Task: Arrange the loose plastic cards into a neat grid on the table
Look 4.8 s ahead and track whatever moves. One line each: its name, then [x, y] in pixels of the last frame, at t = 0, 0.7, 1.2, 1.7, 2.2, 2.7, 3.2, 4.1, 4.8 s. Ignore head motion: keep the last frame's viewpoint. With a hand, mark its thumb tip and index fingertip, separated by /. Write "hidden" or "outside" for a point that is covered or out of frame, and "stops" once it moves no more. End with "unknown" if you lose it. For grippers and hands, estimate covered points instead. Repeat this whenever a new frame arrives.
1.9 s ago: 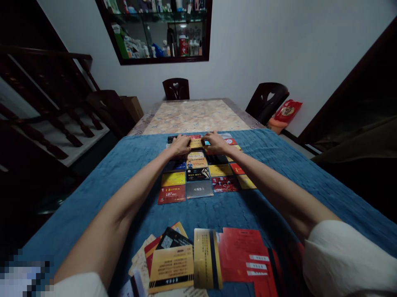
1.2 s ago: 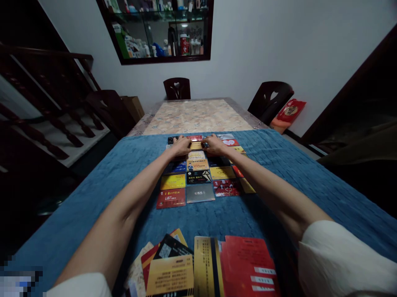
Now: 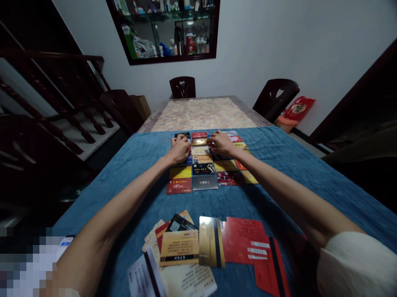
black card with pale back: [197, 279] [197, 279] [197, 279] [191, 274] [191, 258] [198, 250] [202, 242] [197, 225] [198, 220]
tan card with black striped band: [180, 247] [180, 247] [180, 247] [186, 239] [192, 225] [198, 218] [198, 218] [193, 222] [193, 222]
left hand: [189, 150]/[192, 150] [184, 183]/[190, 181] [186, 214]/[194, 214] [187, 221]/[193, 224] [191, 242]/[185, 246] [204, 291]/[198, 252] [201, 275]/[197, 269] [183, 234]/[192, 236] [185, 224]/[194, 223]
right hand: [210, 144]/[208, 145] [202, 172]/[201, 173] [199, 242]/[197, 239] outside/[191, 273] [204, 277]/[196, 254] [210, 255]/[204, 241] [213, 252]/[207, 240] [211, 230]/[206, 226] [214, 220]/[207, 213]

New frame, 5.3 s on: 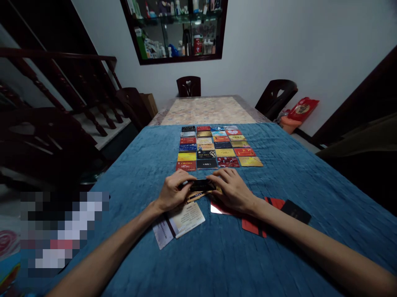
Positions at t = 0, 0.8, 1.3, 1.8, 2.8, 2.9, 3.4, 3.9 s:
black card with pale back: [200, 185] [204, 179] [207, 172] [209, 162] [206, 154] stops
left hand: [191, 182]/[198, 181] [193, 178]/[199, 174] [197, 181]/[206, 164] [199, 169]/[204, 157] [200, 158]/[202, 154] [200, 158]/[202, 155] [199, 159]/[202, 158] [199, 158]/[203, 158]
right hand: [211, 190]/[205, 178] [217, 182]/[206, 171] [218, 180]/[211, 165] [216, 170]/[212, 156] [212, 158]/[210, 154] stops

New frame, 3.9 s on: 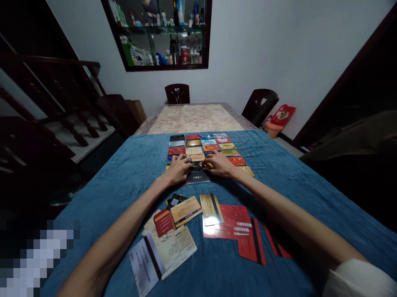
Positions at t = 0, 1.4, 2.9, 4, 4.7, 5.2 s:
gold card with black magnetic stripe: [212, 210] [212, 210] [215, 218] [219, 197] [221, 196] [222, 198]
left hand: [189, 170]/[193, 170] [194, 179]/[198, 179] [202, 218]/[215, 211] [202, 196]/[216, 193] [207, 197]/[216, 200] [217, 201]/[224, 203]
right hand: [204, 169]/[202, 165] [221, 175]/[219, 175] [220, 226]/[217, 211] [233, 202]/[224, 199] [233, 195]/[226, 194] [227, 201]/[221, 200]

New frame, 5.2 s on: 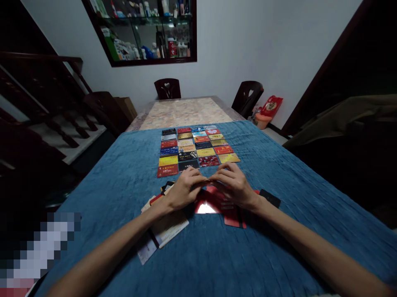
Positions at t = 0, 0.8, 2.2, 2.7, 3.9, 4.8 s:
gold card with black magnetic stripe: [209, 181] [207, 177] [204, 174] [202, 173] [194, 150] [186, 135]
left hand: [204, 183]/[211, 184] [197, 177]/[201, 175] [192, 172]/[197, 171] [192, 171]/[196, 170] [187, 157]/[190, 146] [180, 140]/[182, 136]
right hand: [212, 181]/[207, 181] [215, 177]/[211, 177] [213, 179]/[205, 170] [215, 175]/[205, 166] [202, 155]/[198, 145] [192, 138]/[191, 136]

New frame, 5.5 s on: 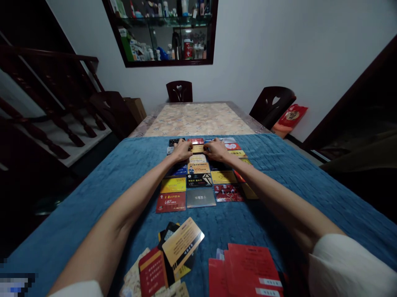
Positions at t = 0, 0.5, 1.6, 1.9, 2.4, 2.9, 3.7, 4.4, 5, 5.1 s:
red card with gold emblem: [251, 265] [251, 265] [251, 265] [251, 265] [251, 265] [253, 267] [253, 252] [245, 234] stops
left hand: [191, 153]/[193, 149] [190, 153]/[193, 150] [190, 160]/[193, 158] [195, 169]/[198, 168] [219, 219]/[225, 212] [243, 277]/[242, 268] [238, 255]/[241, 258] [227, 239]/[239, 236] [224, 237]/[239, 233] [222, 236]/[237, 230]
right hand: [204, 151]/[204, 150] [205, 152]/[203, 150] [210, 153]/[207, 155] [213, 160]/[212, 162] [229, 198]/[226, 197] [256, 263]/[249, 254] [266, 262]/[253, 252] [260, 241]/[248, 228] [258, 240]/[244, 222] [258, 241]/[245, 220]

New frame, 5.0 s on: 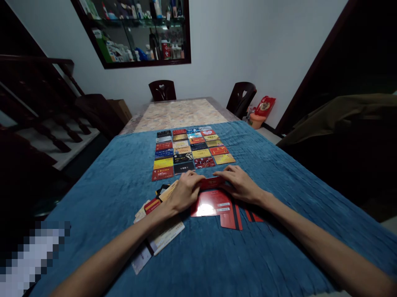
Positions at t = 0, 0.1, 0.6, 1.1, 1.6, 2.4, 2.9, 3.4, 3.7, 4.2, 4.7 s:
red card with gold emblem: [212, 182] [211, 182] [211, 180] [210, 182] [209, 180] [210, 175] [210, 174] [210, 174] [210, 174] [209, 175] [207, 175]
left hand: [198, 184]/[208, 181] [197, 184]/[207, 180] [197, 181]/[205, 178] [197, 183]/[203, 178] [200, 185]/[203, 175] [205, 183]/[205, 178] [204, 180]/[205, 177] [205, 179]/[206, 178] [206, 179]/[206, 180] [200, 182]/[205, 184] [185, 182]/[192, 179]
right hand: [220, 184]/[212, 175] [220, 184]/[212, 173] [218, 183]/[212, 173] [218, 182]/[213, 174] [219, 182]/[212, 171] [216, 181]/[212, 171] [216, 179]/[213, 172] stops

